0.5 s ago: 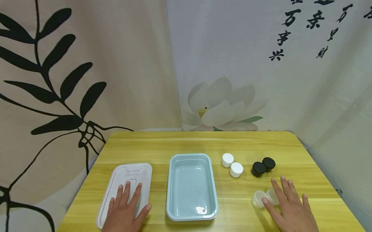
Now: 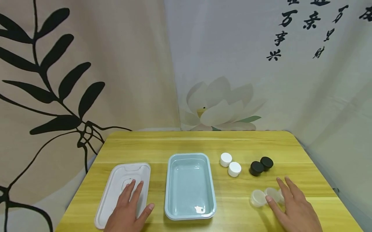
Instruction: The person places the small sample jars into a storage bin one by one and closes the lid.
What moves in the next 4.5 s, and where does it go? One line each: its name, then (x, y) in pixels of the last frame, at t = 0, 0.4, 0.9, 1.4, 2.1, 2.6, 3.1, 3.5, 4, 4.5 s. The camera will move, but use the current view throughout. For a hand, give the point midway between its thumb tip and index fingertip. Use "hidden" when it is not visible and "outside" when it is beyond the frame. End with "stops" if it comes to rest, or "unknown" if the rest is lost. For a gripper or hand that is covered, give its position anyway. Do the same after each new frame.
small translucent jar: (282, 196) (282, 196) (282, 196) (282, 196) (282, 196) (282, 196) (285, 195) (285, 194) (288, 177) (254, 158)
left hand: (145, 192) (143, 190) (152, 194) (160, 197) (166, 200) stops
right hand: (268, 187) (273, 185) (279, 185) (287, 186) (295, 185) (289, 188) (281, 192) (282, 193) (284, 176) (253, 157)

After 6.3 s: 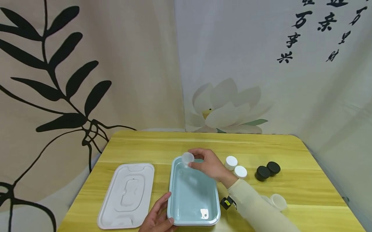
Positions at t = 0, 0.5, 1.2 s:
small translucent jar: (188, 159) (184, 165) (183, 170)
right hand: (184, 158) (182, 163) (179, 168)

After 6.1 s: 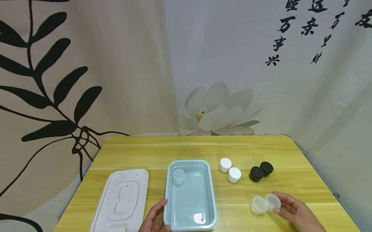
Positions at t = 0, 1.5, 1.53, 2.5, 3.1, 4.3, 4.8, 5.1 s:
small translucent jar: (273, 202) (232, 163) (230, 163) (183, 180) (179, 186) stops
right hand: (268, 200) (230, 161) (227, 161) (179, 178) (176, 185) (177, 187) (179, 180) (184, 173)

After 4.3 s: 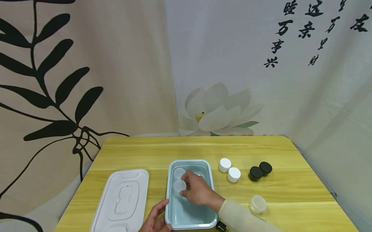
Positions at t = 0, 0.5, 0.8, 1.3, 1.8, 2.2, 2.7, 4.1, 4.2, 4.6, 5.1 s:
small translucent jar: (258, 204) (258, 204) (258, 204) (258, 204) (258, 204) (258, 204) (258, 204) (244, 182) (241, 180) (225, 175) (204, 178)
right hand: (178, 186) (180, 180) (184, 173) (210, 168) (243, 176) (256, 188) (255, 200) (240, 180) (237, 178) (222, 173) (200, 176)

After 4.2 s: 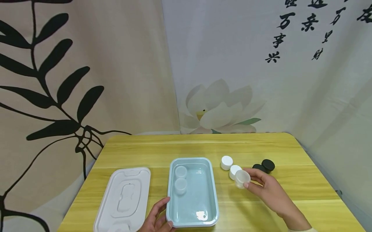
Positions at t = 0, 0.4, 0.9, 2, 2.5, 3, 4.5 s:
small translucent jar: (242, 179) (225, 174) (204, 176) (181, 195) (179, 199) stops
right hand: (238, 176) (222, 172) (200, 174) (178, 195) (177, 199) (178, 199) (225, 157)

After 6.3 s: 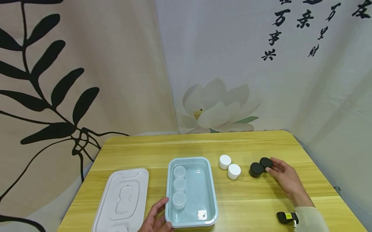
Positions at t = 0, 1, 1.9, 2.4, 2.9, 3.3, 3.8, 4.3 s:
small black jar: (266, 164) (269, 154) (236, 145) (212, 152) (197, 161) (192, 163) (189, 166) (189, 167)
right hand: (264, 162) (268, 151) (237, 142) (212, 151) (195, 158) (190, 161) (188, 164) (188, 166)

